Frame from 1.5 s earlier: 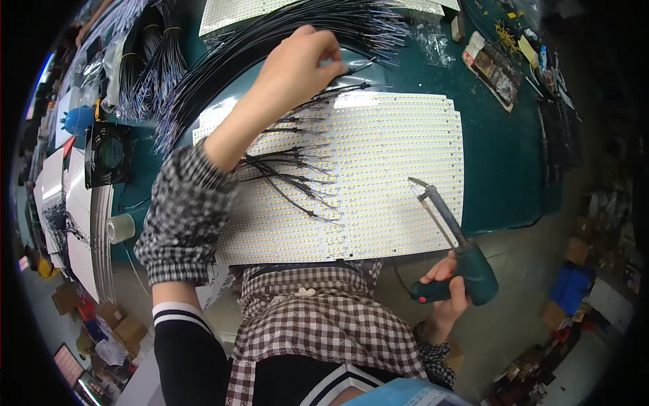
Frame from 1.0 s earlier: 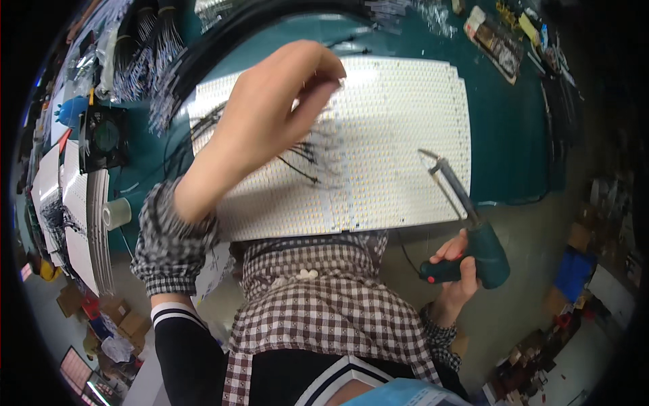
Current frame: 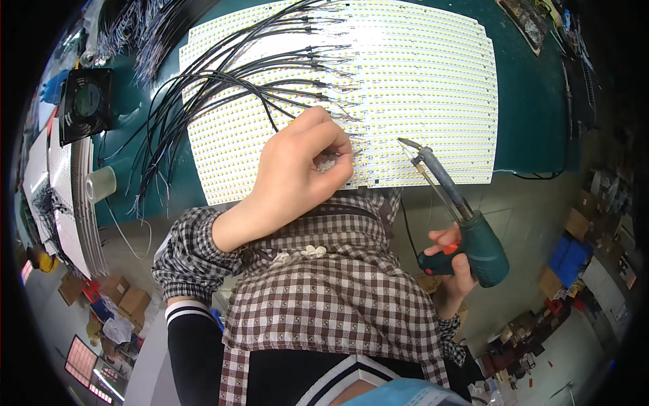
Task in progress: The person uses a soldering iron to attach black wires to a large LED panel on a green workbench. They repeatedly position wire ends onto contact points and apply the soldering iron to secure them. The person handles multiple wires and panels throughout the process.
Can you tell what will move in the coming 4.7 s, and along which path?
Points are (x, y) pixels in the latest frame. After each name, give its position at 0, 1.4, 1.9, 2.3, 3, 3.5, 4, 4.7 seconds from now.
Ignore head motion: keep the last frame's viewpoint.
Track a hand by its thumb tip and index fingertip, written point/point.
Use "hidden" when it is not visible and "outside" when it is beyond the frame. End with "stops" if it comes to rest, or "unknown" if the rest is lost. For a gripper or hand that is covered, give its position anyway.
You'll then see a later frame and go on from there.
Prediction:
green soldering gun: (471, 223) (444, 222) (446, 222) (449, 221) (454, 221) (447, 218) (443, 217) (451, 219)
right hand: (460, 261)/(453, 222) (421, 255)/(433, 228) (424, 255)/(431, 232) (435, 254)/(429, 234) (435, 254)/(446, 220) (435, 251)/(429, 232) (430, 249)/(426, 238) (437, 251)/(435, 223)

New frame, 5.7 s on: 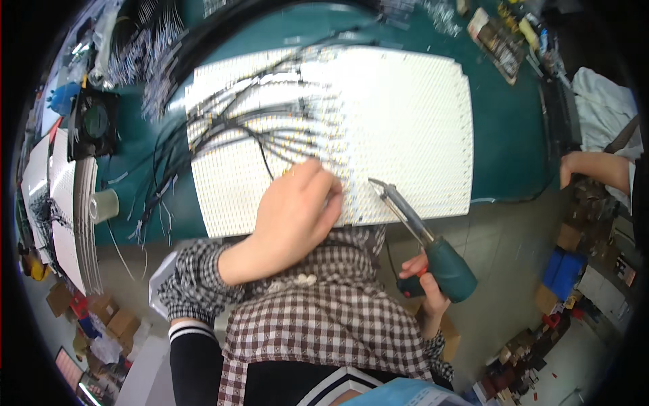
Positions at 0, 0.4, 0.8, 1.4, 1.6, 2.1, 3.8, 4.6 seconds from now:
green soldering gun: (435, 247) (468, 222) (466, 233) (453, 245) (452, 252) (440, 257) (426, 261) (423, 262)
black wire lead: (241, 127) (249, 127) (257, 127) (271, 128) stops
left hand: (335, 195)/(331, 189) (361, 26)/(355, 16) (353, 33)/(360, 28) (323, 196)/(320, 192) (321, 204)/(320, 201) (336, 201)/(335, 197) stops
right hand: (425, 275)/(422, 247) (454, 248)/(448, 223) (451, 250)/(451, 228) (440, 277)/(437, 242) (439, 282)/(437, 247) (428, 288)/(427, 257) (414, 290)/(410, 268) (411, 288)/(407, 277)

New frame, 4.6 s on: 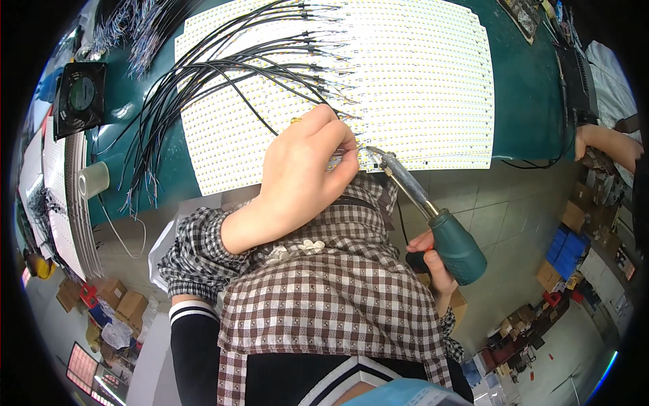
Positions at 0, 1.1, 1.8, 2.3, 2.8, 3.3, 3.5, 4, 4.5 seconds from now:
green soldering gun: (440, 220) (478, 199) (510, 192) (486, 212) (449, 230) (438, 229) (436, 229) (441, 228) (444, 229)
black wire lead: (224, 75) (220, 74) (261, 64) stops
left hand: (347, 151)/(344, 148) (348, 157)/(344, 150) outside (343, 166)/(343, 161) (348, 166)/(344, 163) (348, 166)/(344, 165) (348, 167)/(344, 164) (345, 166)/(343, 165) (349, 164)/(349, 160)
right hand: (428, 250)/(423, 238) (466, 228)/(460, 197) (503, 220)/(491, 182) (475, 245)/(467, 204) (437, 263)/(433, 240) (415, 260)/(427, 233) (413, 259)/(427, 231) (426, 260)/(423, 241) (432, 260)/(425, 233)

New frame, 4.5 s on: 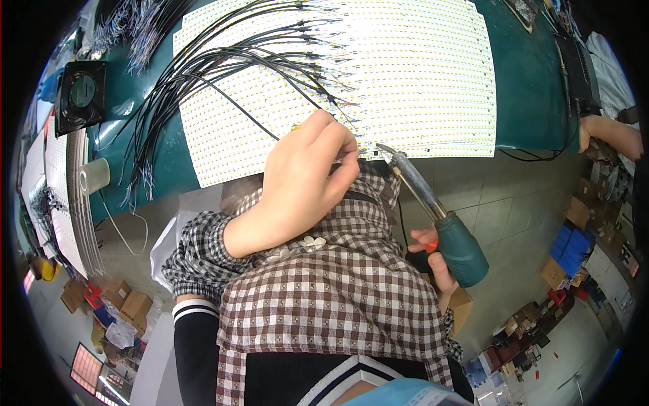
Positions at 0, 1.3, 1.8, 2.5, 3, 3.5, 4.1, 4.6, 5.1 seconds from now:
green soldering gun: (446, 222) (439, 221) (457, 217) (459, 222) (444, 221) (448, 223) (465, 215) stops
right hand: (434, 254)/(428, 227) (418, 251)/(427, 230) (445, 253)/(435, 226) (443, 256)/(436, 238) (429, 252)/(428, 233) (433, 253)/(430, 234) (450, 249)/(446, 218) (446, 249)/(437, 228) (448, 250)/(438, 224)

